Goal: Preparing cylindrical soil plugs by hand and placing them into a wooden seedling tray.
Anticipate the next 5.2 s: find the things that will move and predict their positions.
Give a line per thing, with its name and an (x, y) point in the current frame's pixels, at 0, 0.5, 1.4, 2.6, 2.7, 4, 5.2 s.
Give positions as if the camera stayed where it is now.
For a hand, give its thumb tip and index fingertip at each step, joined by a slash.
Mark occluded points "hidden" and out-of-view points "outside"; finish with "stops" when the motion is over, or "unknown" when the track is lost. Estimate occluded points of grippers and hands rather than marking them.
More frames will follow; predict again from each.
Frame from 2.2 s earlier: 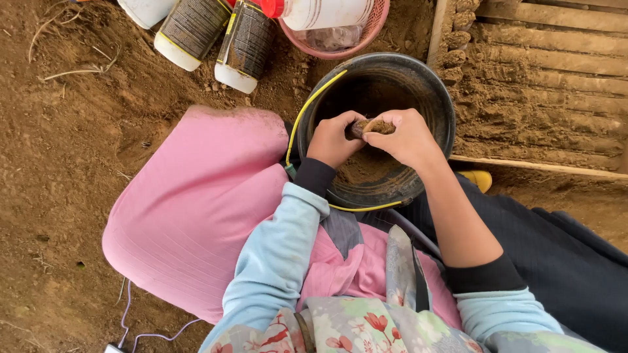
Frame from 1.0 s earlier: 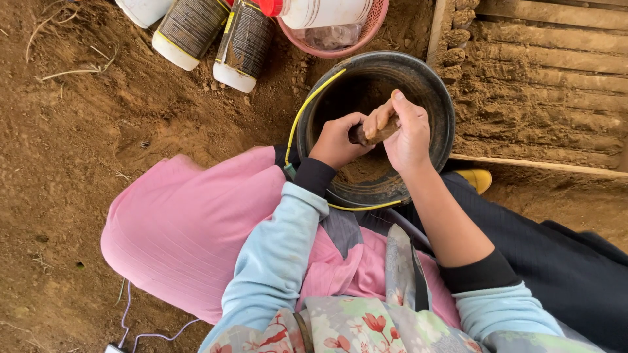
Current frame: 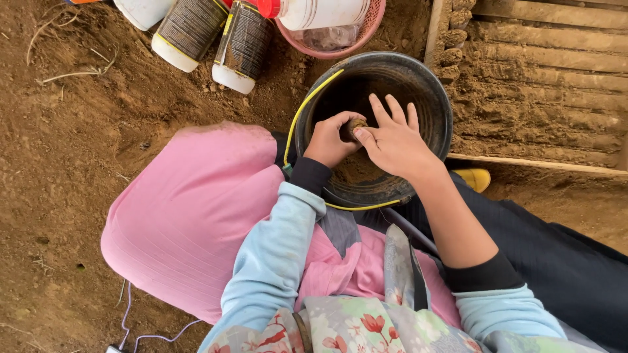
soil plug in small plastic sleeve: (354, 128) (357, 126) (354, 125) (353, 123) (351, 125) (373, 137) (447, 125)
left hand: (361, 135)/(363, 119) (365, 132)/(366, 108) (361, 133)/(363, 109) (359, 134)/(359, 101) (358, 134)/(356, 101) (366, 142)/(367, 96) (370, 139)/(374, 113)
right hand: (362, 131)/(362, 133) (393, 95)/(377, 112) (397, 92)/(386, 99) (360, 134)/(355, 102) (350, 144)/(350, 103) (371, 151)/(360, 123) (430, 136)/(439, 125)

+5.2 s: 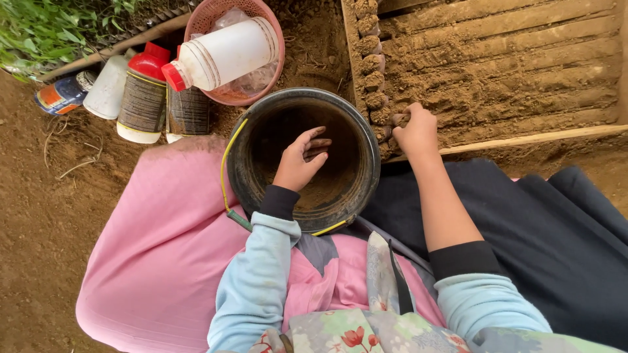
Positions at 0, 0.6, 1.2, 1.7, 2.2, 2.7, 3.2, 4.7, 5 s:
soil plug in small plastic sleeve: hidden hidden hidden hidden (290, 150) (295, 159) (295, 156) (303, 151) (302, 152)
left hand: (326, 154)/(325, 126) (314, 150)/(314, 125) (276, 144)/(284, 133) (283, 150)/(284, 136) (288, 151)/(282, 138) (286, 156)/(293, 151) (285, 154)/(295, 147) (299, 158)/(302, 146) (299, 158)/(302, 143)
right hand: (400, 129)/(408, 114) (419, 127)/(409, 115) (313, 147)/(305, 140) (310, 153)/(302, 146) (285, 159)/(285, 165) (300, 167)/(297, 160) (315, 182)/(316, 162) (311, 155)/(307, 139) (308, 160)/(304, 143)

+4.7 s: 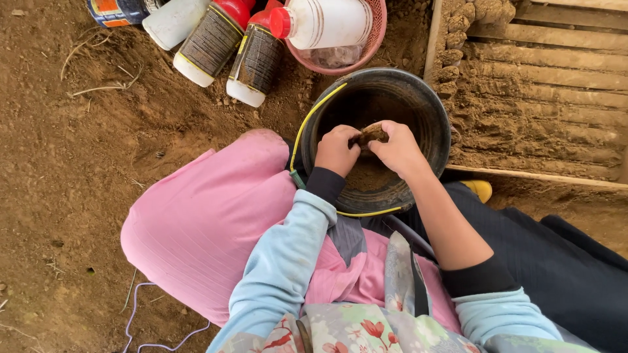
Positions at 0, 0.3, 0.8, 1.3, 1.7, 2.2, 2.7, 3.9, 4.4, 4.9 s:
left hand: (355, 145)/(359, 136) (355, 146)/(360, 133) (359, 146)/(365, 132) (358, 152)/(365, 130) (368, 153)/(374, 127) (368, 154)/(372, 138) (371, 150)/(371, 134) (372, 153)/(372, 137) (372, 151)/(368, 132) (370, 154)/(366, 133)
right hand: (369, 145)/(367, 130) (371, 146)/(367, 132) (369, 140)/(376, 131) (380, 143)/(375, 133) (392, 138)/(379, 122) (357, 181)/(366, 152) (368, 141)/(367, 140) (405, 102)/(394, 132) (399, 106)/(377, 132) (371, 131)/(369, 147)

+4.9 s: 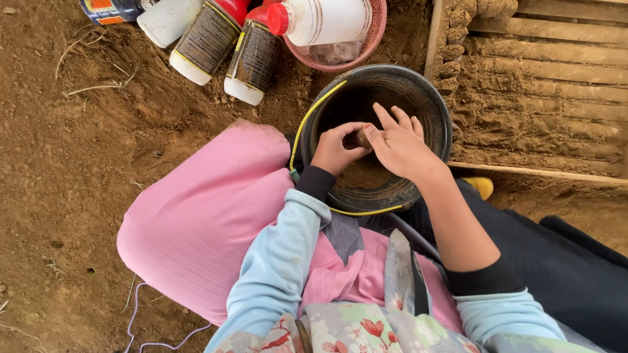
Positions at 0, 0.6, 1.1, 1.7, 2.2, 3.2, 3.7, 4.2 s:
left hand: (369, 150)/(366, 128) (368, 149)/(369, 130) (366, 145)/(367, 125) (360, 148)/(362, 113) (365, 146)/(363, 115) (360, 144)/(357, 106) (358, 145)/(351, 105) (371, 140)/(358, 97)
right hand: (371, 127)/(369, 143) (366, 126)/(365, 146) (388, 123)/(386, 124) (351, 169)/(352, 164) (395, 96)/(387, 110) (383, 119)/(362, 113) (339, 165)/(348, 118) (378, 133)/(377, 92)

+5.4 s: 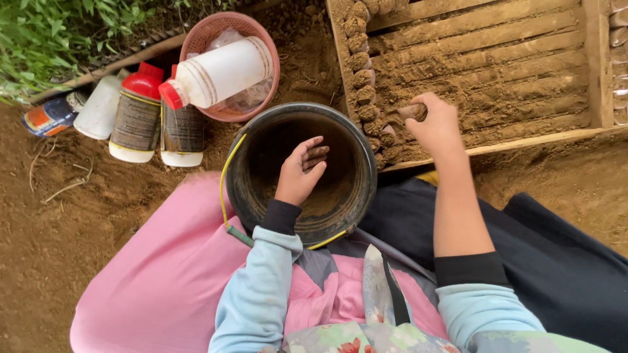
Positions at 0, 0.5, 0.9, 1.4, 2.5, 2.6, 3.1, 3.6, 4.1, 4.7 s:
soil plug in small plastic sleeve: (413, 112) (392, 119) (391, 122) (391, 122) hidden hidden hidden hidden hidden hidden
soil plug in small plastic sleeve: hidden hidden hidden hidden (298, 143) (303, 147) (308, 153) (309, 154) (308, 151) (293, 162)
left hand: (324, 164)/(322, 137) (327, 161)/(327, 137) (313, 157)/(313, 133) (263, 153)/(271, 138) (271, 159)/(265, 141) (271, 156)/(271, 140) (294, 160)/(288, 145) (292, 162)/(287, 151) (289, 165)/(295, 159) (284, 167)/(292, 159)
right hand: (407, 123)/(411, 106) (400, 133)/(394, 114) (406, 129)/(394, 110) (316, 171)/(314, 167) (321, 150)/(309, 139) (325, 153)/(314, 142) (329, 157)/(319, 145) (319, 155)/(328, 144) (329, 156)/(332, 143) (319, 190)/(315, 181)

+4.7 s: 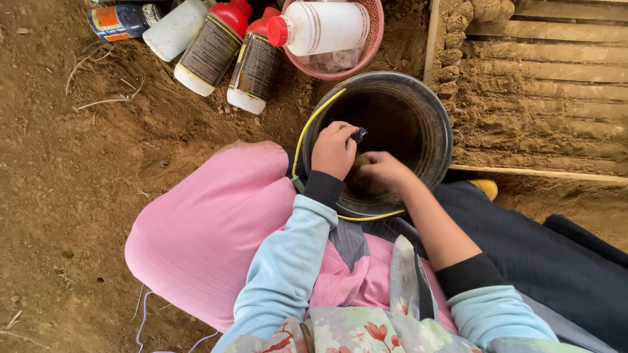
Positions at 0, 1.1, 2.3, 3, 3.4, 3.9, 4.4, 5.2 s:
soil plug in small plastic sleeve: (358, 134) (362, 141) (361, 138) (365, 142) (367, 141) (370, 140) (374, 144) (366, 140)
left hand: (349, 136)/(357, 131) (359, 144)/(361, 130) (358, 144)/(364, 125) (362, 147)/(367, 129) (362, 148)/(366, 130) (365, 148)/(373, 128) (372, 154)/(378, 125) (370, 150)/(371, 130)
right hand: (359, 172)/(355, 164) (369, 144)/(370, 129) (375, 153)/(377, 143) (381, 140)/(377, 127) (380, 147)/(373, 130) (378, 142)/(376, 130) (386, 142)/(387, 124) (345, 184)/(344, 173)

